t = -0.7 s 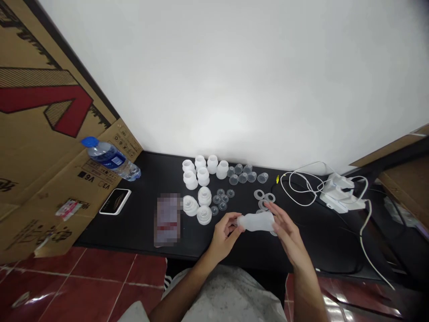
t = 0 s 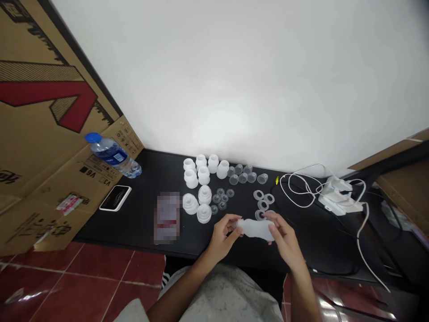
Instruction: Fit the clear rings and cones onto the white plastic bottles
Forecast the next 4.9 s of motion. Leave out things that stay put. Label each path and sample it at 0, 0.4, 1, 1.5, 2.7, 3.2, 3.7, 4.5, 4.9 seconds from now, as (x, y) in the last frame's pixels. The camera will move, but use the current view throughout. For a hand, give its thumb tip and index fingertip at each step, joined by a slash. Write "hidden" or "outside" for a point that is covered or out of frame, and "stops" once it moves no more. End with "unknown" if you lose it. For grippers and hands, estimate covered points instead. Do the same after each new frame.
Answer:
white plastic bottle: (259, 230) (261, 231) (260, 234) (259, 231) (241, 229) (243, 234) (236, 227) (234, 225) (237, 223)
clear ring with fitted cone: (240, 226) (242, 230) (242, 234) (242, 232) (238, 208) (256, 223) (239, 208) (237, 206) (246, 210)
clear dome cap: (233, 180) (233, 180) (233, 180) (233, 180) (233, 180) (233, 180) (233, 180) (232, 181) (260, 207)
left hand: (242, 229)/(241, 220) (245, 233)/(244, 227) (244, 234)/(245, 227) (245, 233)/(245, 224) (245, 234)/(245, 223) (248, 240)/(247, 232) (235, 226)/(238, 228) (233, 225)/(237, 223) (239, 224)/(241, 221)
right hand: (268, 221)/(263, 222) (273, 217)/(267, 232) (271, 226)/(268, 227) (269, 221)/(266, 225) (249, 239)/(247, 236) (264, 201)/(262, 202) (232, 180)/(233, 182) (234, 180)/(234, 177) (268, 202)/(264, 199)

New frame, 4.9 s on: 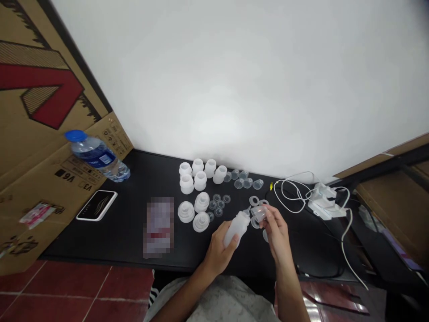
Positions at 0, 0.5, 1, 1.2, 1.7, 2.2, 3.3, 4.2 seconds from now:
white plastic bottle: (235, 231) (234, 232) (231, 234) (229, 233) (228, 239) (227, 243) (238, 240) (215, 184)
clear ring with fitted cone: (245, 216) (247, 219) (244, 220) (241, 219) (238, 222) (243, 228) (251, 228) (222, 180)
clear dome cap: (258, 214) (256, 215) (253, 217) (249, 215) (246, 218) (255, 227) (257, 225) (225, 178)
left hand: (238, 232)/(239, 228) (240, 234)/(238, 229) (239, 233)/(239, 230) (237, 232)/(236, 231) (232, 236)/(233, 234) (226, 229)/(238, 239) (237, 236)/(240, 238) (242, 248)/(248, 249)
right hand: (267, 208)/(262, 205) (262, 216)/(258, 208) (239, 235)/(251, 208) (238, 230)/(248, 208) (233, 239)/(244, 213) (254, 238)/(253, 223) (255, 236)/(256, 220) (217, 186)/(218, 174)

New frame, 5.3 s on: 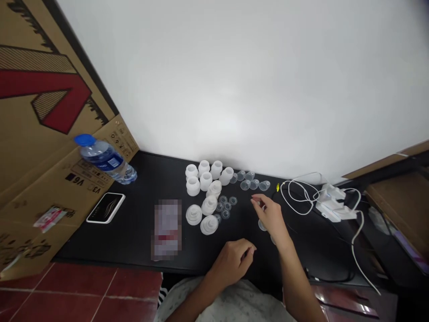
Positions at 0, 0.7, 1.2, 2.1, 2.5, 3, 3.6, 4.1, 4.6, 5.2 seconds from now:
clear plastic ring: (261, 203) (261, 203) (260, 204) (248, 224) (242, 226) (246, 231) (248, 232) stops
clear silicone cone: (233, 200) hidden hidden hidden (255, 230) (246, 230) stops
left hand: (252, 250)/(257, 254) (252, 249)/(257, 253) (252, 248)/(256, 253) (244, 238)/(251, 221) (243, 232)/(242, 232) (249, 237)/(239, 225) (250, 240)/(250, 229) (251, 241)/(249, 227) (251, 241)/(249, 225) (251, 239)/(247, 229)
right hand: (252, 200)/(250, 198) (268, 198)/(267, 200) (257, 204)/(260, 202) (254, 226)/(252, 217) (261, 233)/(257, 224) (252, 240)/(251, 225) (250, 235)/(249, 225) (248, 239)/(248, 221) (245, 243)/(247, 220) (252, 236)/(253, 228)

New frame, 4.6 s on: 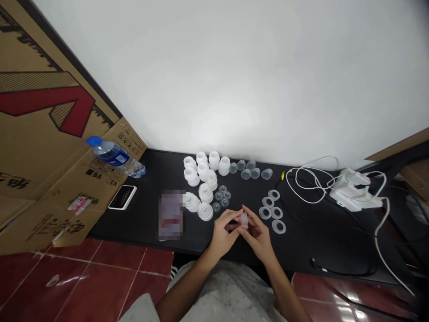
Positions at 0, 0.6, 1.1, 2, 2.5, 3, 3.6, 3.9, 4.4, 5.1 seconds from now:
clear plastic ring: (244, 219) (245, 221) (246, 217) (242, 221) (240, 222) (244, 222) (240, 221) (245, 222) (251, 217) (255, 218)
clear silicone cone: (241, 218) (242, 219) (245, 212) (244, 215) (241, 214) (246, 214) (241, 215) (248, 217) (254, 213) (258, 216)
left hand: (246, 227)/(244, 211) (245, 225)/(244, 216) (245, 222)/(242, 212) (238, 222)/(241, 220) (238, 222)/(238, 220) (240, 224)/(244, 219) (241, 222)/(237, 217) (238, 218)/(243, 219) (245, 228)/(250, 225) (242, 173)/(238, 168)
right hand: (240, 228)/(244, 207) (247, 222)/(250, 215) (249, 217)/(250, 218) (248, 222)/(243, 220) (244, 225)/(242, 218) (247, 223)/(245, 219) (242, 228)/(242, 214) (244, 224)/(238, 214) (248, 217)/(247, 210) (252, 218)/(249, 212)

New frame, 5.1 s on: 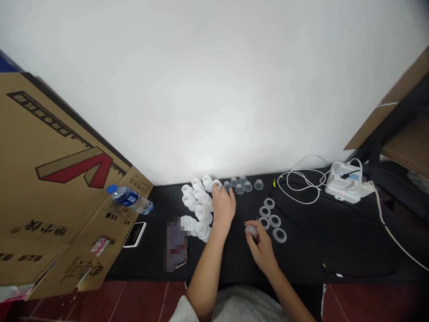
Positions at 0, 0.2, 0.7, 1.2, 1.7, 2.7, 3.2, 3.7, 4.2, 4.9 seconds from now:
clear plastic ring: (251, 230) (252, 230) (251, 227) (247, 231) (251, 224) (242, 231) (244, 229) (242, 233) (248, 229) (246, 228)
white plastic bottle: (217, 187) (218, 188) (240, 238) (233, 242) (237, 241) (234, 243) (235, 242) (233, 244) (236, 238) (236, 241)
left hand: (230, 188)/(227, 185) (233, 190)/(229, 186) (240, 247)/(238, 252) (238, 247)/(230, 233) (238, 242)/(237, 232) (228, 234)/(233, 234) (238, 243)/(234, 232) (229, 238)/(233, 235) (237, 244)/(232, 231) (239, 242)/(236, 231)
right hand: (248, 230)/(245, 225) (248, 230)/(245, 224) (237, 242)/(248, 219) (237, 250)/(241, 225) (254, 228)/(254, 216) (247, 236)/(241, 226) (248, 233)/(245, 224) (246, 237)/(243, 229) (250, 230)/(248, 223) (250, 231)/(248, 224)

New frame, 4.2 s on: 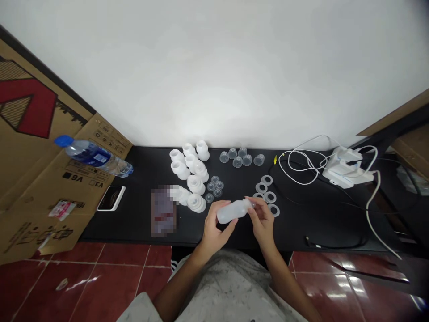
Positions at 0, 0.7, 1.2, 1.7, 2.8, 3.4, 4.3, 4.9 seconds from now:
clear plastic ring: (247, 206) (245, 205) (247, 206) (250, 209) (252, 208) (251, 209) (241, 196) (230, 191)
clear silicone cone: (251, 204) (249, 203) (251, 205) (254, 207) (256, 207) (255, 207) (244, 189) (231, 185)
left hand: (234, 219)/(228, 205) (235, 217)/(233, 206) (235, 217)/(235, 207) (235, 220)/(236, 209) (233, 219)/(234, 209) (239, 222)/(238, 209) (236, 221)/(232, 201) (227, 213)/(224, 197)
right hand: (250, 207)/(248, 200) (249, 208)/(248, 201) (250, 209)/(249, 201) (257, 206)/(248, 200) (257, 212)/(249, 201) (253, 212)/(245, 200) (252, 197)/(245, 191) (232, 163)/(232, 161)

